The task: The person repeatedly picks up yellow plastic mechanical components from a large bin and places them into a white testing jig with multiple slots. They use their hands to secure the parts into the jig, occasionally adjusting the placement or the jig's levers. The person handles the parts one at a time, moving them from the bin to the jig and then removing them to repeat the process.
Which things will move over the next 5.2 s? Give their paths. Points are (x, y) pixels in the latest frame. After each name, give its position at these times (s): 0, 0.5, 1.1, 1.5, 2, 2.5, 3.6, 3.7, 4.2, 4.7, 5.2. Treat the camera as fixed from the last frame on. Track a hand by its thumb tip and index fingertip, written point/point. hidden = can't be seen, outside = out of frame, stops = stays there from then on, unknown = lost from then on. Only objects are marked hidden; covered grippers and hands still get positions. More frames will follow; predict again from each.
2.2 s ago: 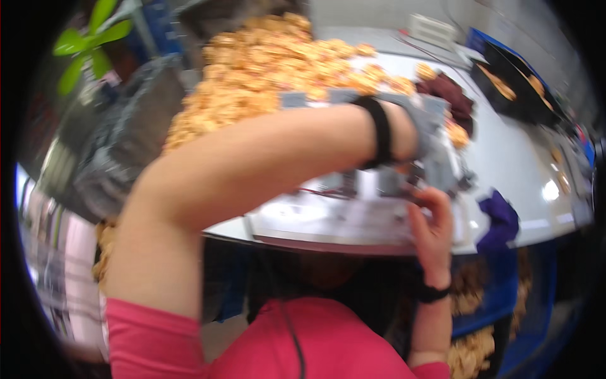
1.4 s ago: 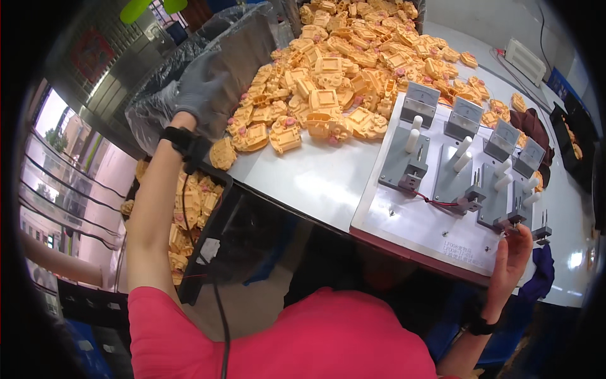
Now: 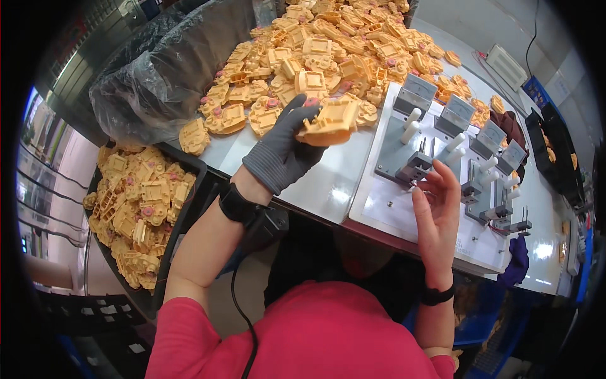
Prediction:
yellow plastic gearbox: (329, 122) (338, 113) (343, 114) (346, 104) (416, 94) (416, 117) (412, 133) stops
yellow plastic gearbox: (364, 113) (364, 113) (364, 113) (364, 113) (364, 113) hidden (359, 115) (360, 113) (324, 118) (351, 108) (420, 117)
left hand: (307, 105)/(320, 104) (314, 103)/(335, 109) (328, 111)/(355, 124) (333, 101)/(355, 116) (408, 96)/(405, 66) (408, 125)/(419, 101) (342, 137)/(360, 108) (348, 135)/(364, 105) (323, 133)/(329, 104) (321, 86)/(343, 75) (411, 86)/(417, 86)
right hand: (415, 195)/(434, 164) (403, 203)/(419, 169) (397, 210)/(409, 183) (395, 212)/(409, 184) (394, 213)/(409, 184) (394, 214)/(408, 184) (392, 207)/(395, 202) (390, 211)/(393, 207) (388, 208)/(393, 205) (403, 215)/(409, 210) (449, 210)/(464, 194)

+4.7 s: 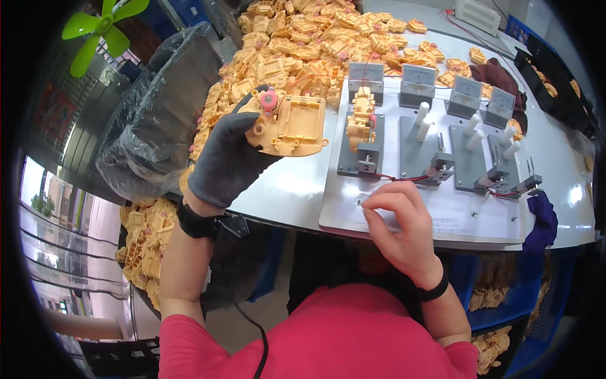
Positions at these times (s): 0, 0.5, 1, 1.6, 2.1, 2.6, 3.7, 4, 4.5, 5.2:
yellow plastic gearbox: (286, 123) (351, 105) (364, 85) (363, 85) (371, 81) (373, 82) (377, 69) (396, 68) (421, 100) (422, 113)
left hand: (246, 118)/(272, 96) (319, 82)/(337, 76) (343, 59)/(355, 69) (352, 100)/(348, 68) (353, 58)/(368, 65) (356, 59)/(369, 65) (364, 64)/(370, 63) (392, 71)/(388, 43) (424, 117)/(429, 81) (427, 151)/(447, 102)
right hand: (371, 209)/(373, 203) (428, 190)/(441, 167) (427, 194)/(441, 164) (427, 196)/(440, 165) (428, 197)/(441, 165) (427, 197)/(441, 165) (427, 197)/(441, 164) (425, 199)/(433, 177) (426, 203)/(435, 182) (462, 183)/(472, 159)

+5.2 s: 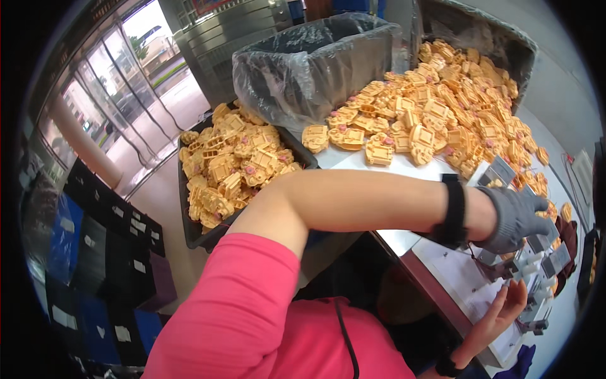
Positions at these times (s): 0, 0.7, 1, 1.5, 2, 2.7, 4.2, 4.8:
yellow plastic gearbox: (380, 149) (380, 149) (380, 149) (380, 149) (380, 149) (380, 149) (399, 169) (484, 232)
left hand: (508, 252)/(538, 230) (428, 237)/(432, 229) (430, 234)/(429, 229) (428, 239)/(432, 232) (413, 231)/(417, 224) (412, 231)/(416, 223) (391, 184)/(396, 159) (452, 237)/(477, 213)
right hand: (504, 293)/(520, 281) (481, 294)/(483, 293) (480, 295)/(484, 294) (480, 296)/(483, 297) (470, 299)/(476, 296) (469, 299)/(476, 295) (474, 296)/(479, 294) (472, 307)/(513, 276)

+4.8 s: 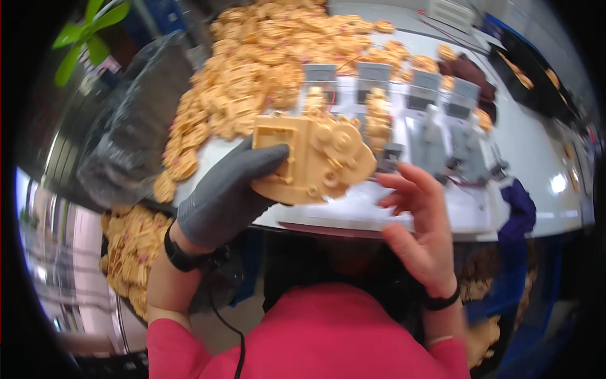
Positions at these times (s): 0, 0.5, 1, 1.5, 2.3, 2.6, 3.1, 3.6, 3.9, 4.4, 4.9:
yellow plastic gearbox: (311, 158) (457, 159) (445, 120) (411, 76) (407, 68) (428, 100) (438, 131) stops
left hand: (283, 190)/(293, 146) (422, 139)/(417, 94) (408, 130)/(444, 90) (397, 47)/(399, 69) (407, 45)/(400, 58) (435, 92)/(420, 79) (437, 143)/(440, 111) (238, 166)/(241, 141) (282, 198)/(283, 174) (305, 210)/(305, 198) (307, 210)/(305, 199)
right hand: (378, 230)/(402, 164) (475, 187)/(473, 159) (477, 178)/(503, 152) (449, 179)/(460, 161) (438, 190)/(452, 181) (439, 190)/(452, 179) (440, 190)/(453, 176) (452, 191)/(457, 187) (437, 210)/(440, 204) (441, 213)/(443, 205) (443, 214)/(445, 205)

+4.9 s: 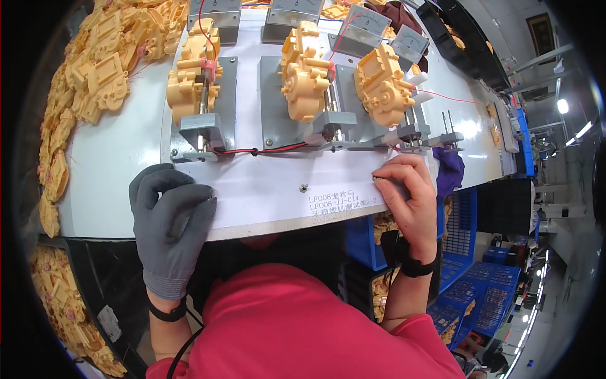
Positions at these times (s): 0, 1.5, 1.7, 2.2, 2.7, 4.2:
left hand: (206, 207)/(201, 194) (207, 204)/(203, 193) (210, 203)/(204, 192) (215, 202)/(209, 193) (218, 203)/(209, 194) (227, 193)/(215, 189)
right hand: (379, 183)/(382, 174) (382, 178)/(384, 172) (385, 175)/(388, 169) (313, 192)/(315, 181) (317, 193)/(320, 184) (337, 186)/(339, 178)

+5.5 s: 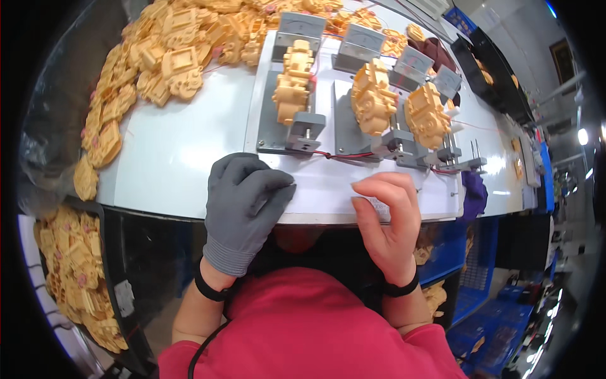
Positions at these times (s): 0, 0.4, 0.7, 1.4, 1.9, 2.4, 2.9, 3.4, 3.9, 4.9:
left hand: (282, 191)/(280, 182) (277, 191)/(275, 181) (277, 191)/(275, 180) (279, 192)/(277, 181) (286, 192)/(283, 183) (307, 184)/(298, 175) stops
right hand: (352, 201)/(360, 189) (434, 185)/(437, 176) (414, 196)/(419, 187) (362, 196)/(367, 190) (358, 203)/(368, 185) (376, 193)/(377, 181) (360, 187)/(367, 178) (358, 188)/(365, 177) (348, 184)/(353, 171) (342, 185)/(351, 170)

